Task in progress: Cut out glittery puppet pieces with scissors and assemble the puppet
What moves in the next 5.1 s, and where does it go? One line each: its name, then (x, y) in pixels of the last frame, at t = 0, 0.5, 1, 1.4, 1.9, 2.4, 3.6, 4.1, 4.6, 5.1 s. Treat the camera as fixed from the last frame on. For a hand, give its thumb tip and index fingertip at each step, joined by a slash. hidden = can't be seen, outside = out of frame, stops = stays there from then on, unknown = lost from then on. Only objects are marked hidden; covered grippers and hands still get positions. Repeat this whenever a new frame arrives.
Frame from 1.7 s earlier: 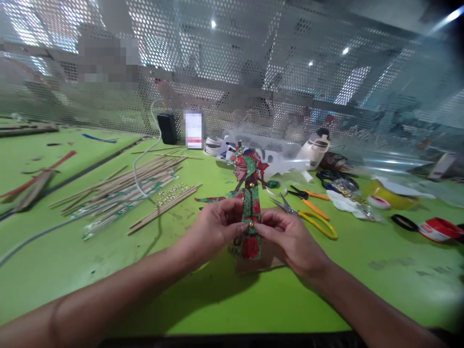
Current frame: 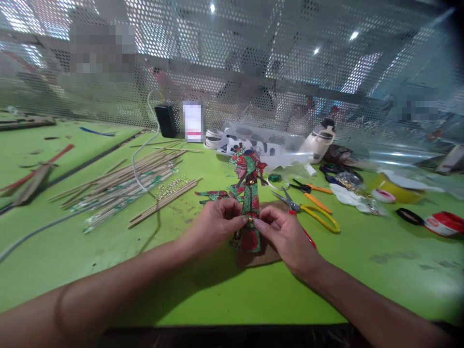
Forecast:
red and green paper puppet with white back: (250, 197) (252, 197) (253, 201) (251, 201) (255, 208) (255, 214) (256, 215) (253, 210) (252, 207) (249, 205)
left hand: (252, 219)/(242, 221) (257, 222)/(247, 221) (268, 228)/(258, 227) (262, 230)/(252, 229) (264, 246)/(259, 241) (268, 258)/(268, 248) (260, 255)/(259, 245) (261, 251)/(261, 240) (260, 242)/(253, 236) (260, 235)/(250, 231)
right hand: (251, 221)/(255, 223) (250, 221)/(253, 222) (252, 228)/(254, 226) (257, 224)/(254, 225) (261, 241)/(259, 234) (264, 253)/(259, 247) (257, 245)/(247, 242) (256, 236)/(245, 228) (255, 236)/(247, 230) (263, 231)/(252, 224)

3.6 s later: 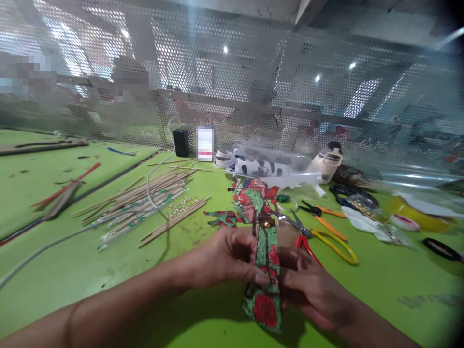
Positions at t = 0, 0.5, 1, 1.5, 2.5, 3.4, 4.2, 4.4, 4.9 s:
red and green paper puppet with white back: (267, 241) (263, 235) (263, 231) (259, 229) (253, 224) (255, 231) (254, 238) (254, 238) (252, 254)
left hand: (272, 287)/(270, 274) (273, 282)/(273, 269) (272, 272)/(264, 263) (272, 264)/(260, 257) (266, 249)/(253, 245) (259, 247)/(257, 246) (254, 236)/(251, 250) (252, 237)/(253, 246) (254, 248)/(248, 255)
right hand: (269, 275)/(258, 270) (267, 264)/(255, 254) (266, 264)/(257, 256) (274, 258)/(262, 250) (270, 250)/(260, 252) (269, 259)/(257, 247) (267, 260)/(257, 242) (265, 260)/(258, 244) (268, 260)/(258, 247)

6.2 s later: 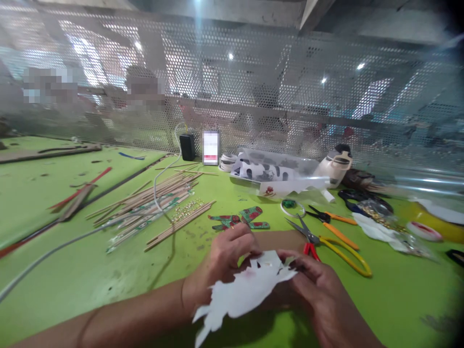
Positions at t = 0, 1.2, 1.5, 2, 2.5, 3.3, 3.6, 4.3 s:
red and green paper puppet with white back: (262, 273) (268, 279) (262, 248) (264, 263) (267, 254) (274, 269) (273, 271) (274, 278)
left hand: (264, 267)/(256, 266) (263, 262)/(259, 267) (270, 259)/(263, 264) (272, 267)/(264, 274) (278, 304)/(278, 286) outside/(279, 307) outside/(277, 307) (275, 346)/(274, 308)
right hand: (278, 270)/(271, 257) (277, 268)/(271, 259) (282, 260)/(279, 262) (278, 271)/(272, 268) (276, 298)/(264, 295) (276, 325)/(253, 294) (277, 328)/(257, 307) (273, 332)/(255, 311)

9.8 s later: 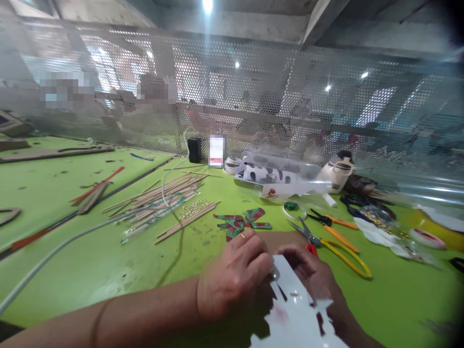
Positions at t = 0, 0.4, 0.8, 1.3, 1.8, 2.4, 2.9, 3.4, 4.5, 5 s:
red and green paper puppet with white back: (291, 291) (295, 303) (295, 308) (295, 307) (294, 304) (293, 301) (291, 299) (290, 300) (260, 224) (246, 222)
left hand: (267, 266)/(266, 281) (277, 276)/(267, 287) (272, 278)/(263, 288) (271, 277)/(265, 287) (273, 278)/(267, 289) (272, 275)/(267, 284) stops

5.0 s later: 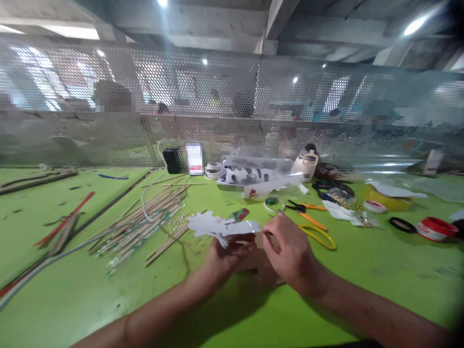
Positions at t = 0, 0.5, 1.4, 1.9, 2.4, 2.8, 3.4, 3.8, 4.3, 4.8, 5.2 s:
red and green paper puppet with white back: (231, 229) (222, 230) (232, 233) (232, 233) (234, 235) (234, 234) (238, 237) (239, 237) (241, 235) (245, 237) (245, 239)
left hand: (258, 248)/(257, 239) (247, 235)/(249, 238) (249, 249)/(247, 243) (248, 248)/(247, 243) (250, 250)/(247, 242) (250, 251)/(247, 246) (248, 257)/(247, 248) (249, 257)/(249, 254) (252, 249)/(253, 245) (258, 252)/(255, 246) (261, 258)/(258, 246)
right hand: (266, 235)/(261, 243) (255, 239)/(248, 239) (253, 244)/(250, 253) (253, 245)/(250, 253) (253, 246)/(251, 252) (253, 250)/(254, 260) (257, 256)/(258, 265) (256, 254)/(251, 261) (252, 246)/(246, 227) (248, 251)/(247, 233) (250, 255)/(247, 237)

